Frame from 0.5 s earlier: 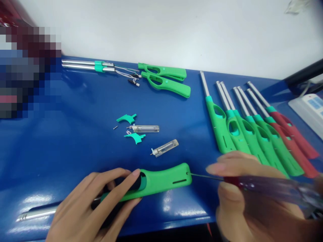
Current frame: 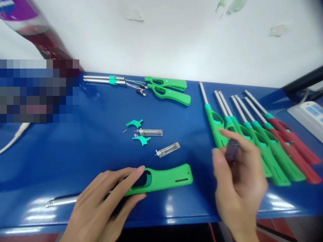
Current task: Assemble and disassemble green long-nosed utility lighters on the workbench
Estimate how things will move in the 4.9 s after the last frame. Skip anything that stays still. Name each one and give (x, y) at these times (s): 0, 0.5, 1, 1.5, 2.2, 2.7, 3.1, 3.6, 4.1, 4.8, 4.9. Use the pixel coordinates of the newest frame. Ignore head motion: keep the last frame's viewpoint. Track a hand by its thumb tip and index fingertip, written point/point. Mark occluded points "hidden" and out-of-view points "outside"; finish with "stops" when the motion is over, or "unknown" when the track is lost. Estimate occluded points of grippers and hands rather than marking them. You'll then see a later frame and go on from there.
purple-handled screwdriver: hidden (198, 165) (220, 172) (202, 187) (176, 184) (163, 189) (173, 200) (220, 158) (235, 165) (225, 179) (224, 177)
green utility lighter body: (157, 179) (158, 185) (168, 180) (162, 180) (161, 185) (155, 189) (158, 190) (168, 186) (165, 184) (159, 178) (158, 177)
green lighter casing half: hidden hidden hidden hidden hidden hidden hidden (207, 144) (203, 159) (198, 152) (198, 152)
teal lighter trigger: hidden hidden hidden hidden hidden hidden hidden (160, 185) (153, 184) (142, 180) (142, 180)
clear fuel tank: hidden hidden hidden hidden hidden hidden hidden (186, 179) (185, 176) (180, 165) (178, 165)
metal lighter nozzle with wires: (71, 200) (61, 204) (59, 213) (57, 210) (67, 193) (65, 196) (60, 199) (103, 188) (103, 191) (91, 193) (91, 193)
left hand: (137, 193)/(141, 169) (132, 189)/(138, 174) (130, 193)/(142, 182) (124, 187)/(135, 174) (123, 184)/(134, 177) (126, 182)/(131, 180) (127, 183)/(131, 180) (128, 183)/(132, 179) (117, 185)/(121, 181) (104, 183)/(108, 181) (105, 183)/(108, 181)

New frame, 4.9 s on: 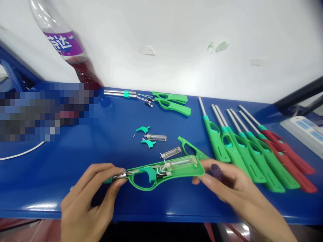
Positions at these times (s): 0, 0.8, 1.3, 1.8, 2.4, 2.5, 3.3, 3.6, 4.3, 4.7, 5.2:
purple-handled screwdriver: (218, 173) (211, 167) (211, 172) (212, 172) (202, 180) (201, 181) (202, 189) (202, 189) (211, 198) (238, 203) (213, 218)
green utility lighter body: (164, 172) (165, 173) (165, 174) (169, 182) (172, 182) (171, 182) (170, 183) (169, 184) (175, 185) (176, 184) (174, 182)
teal lighter trigger: (150, 173) (151, 175) (153, 176) (159, 181) (162, 183) (161, 183) (151, 178) (145, 157) stops
clear fuel tank: (181, 163) (182, 164) (183, 167) (183, 177) (184, 181) (184, 181) (183, 185) (183, 184) (184, 187) (204, 184) (183, 198)
metal lighter nozzle with wires: (112, 179) (114, 179) (114, 179) (117, 177) (125, 177) (125, 177) (124, 171) (121, 171) (130, 169) (130, 169) (122, 168)
left hand: (120, 174)/(123, 173) (120, 175)/(124, 173) (119, 177)/(123, 175) (130, 177)/(135, 173) (136, 180)/(147, 173) (137, 181)/(148, 175) (134, 170)/(143, 173) (141, 166)/(150, 158) (156, 179)/(172, 180) (149, 174)/(165, 173) (160, 187)/(173, 189)
right hand: (198, 174)/(191, 175) (195, 173)/(194, 174) (189, 172)/(194, 179) (196, 169)/(194, 164) (186, 186)/(184, 175) (187, 187)/(184, 175) (190, 193)/(185, 178) (192, 188)/(186, 178) (208, 189)/(195, 182) (223, 190)/(214, 180) (212, 192)/(197, 189)

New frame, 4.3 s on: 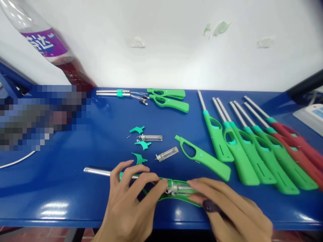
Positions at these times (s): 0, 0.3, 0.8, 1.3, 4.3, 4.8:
purple-handled screwdriver: (210, 206) (241, 212) (211, 231) (223, 220) hidden hidden
clear fuel tank: (183, 189) (205, 186) (182, 202) (191, 189) (182, 172) (182, 172)
metal lighter nozzle with wires: (121, 175) (120, 175) (111, 175) (114, 176) (110, 104) (111, 105)
left hand: (150, 184)/(167, 185) (142, 179)/(158, 178) (154, 194)/(167, 196) (133, 180)/(149, 180) (124, 109)/(123, 101) (124, 106)/(123, 98)
right hand: (207, 194)/(192, 187) (225, 194)/(213, 185) (211, 198)/(193, 196) (217, 198)/(199, 188) unknown

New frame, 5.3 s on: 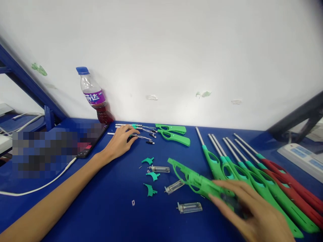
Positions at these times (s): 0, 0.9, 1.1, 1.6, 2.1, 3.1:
purple-handled screwdriver: (233, 204) (241, 229) (240, 223) (242, 208) (202, 161) (220, 154)
green utility lighter body: (198, 182) (180, 151) (180, 151) (180, 151) (180, 151) hidden
green lighter casing half: (207, 192) (206, 192) (208, 192) (207, 180) (184, 152) (178, 148)
right hand: (212, 194)/(213, 179) (228, 218)/(218, 195) (226, 213)/(221, 194) (225, 201)/(223, 182) (195, 158)/(194, 153) (210, 152)/(213, 153)

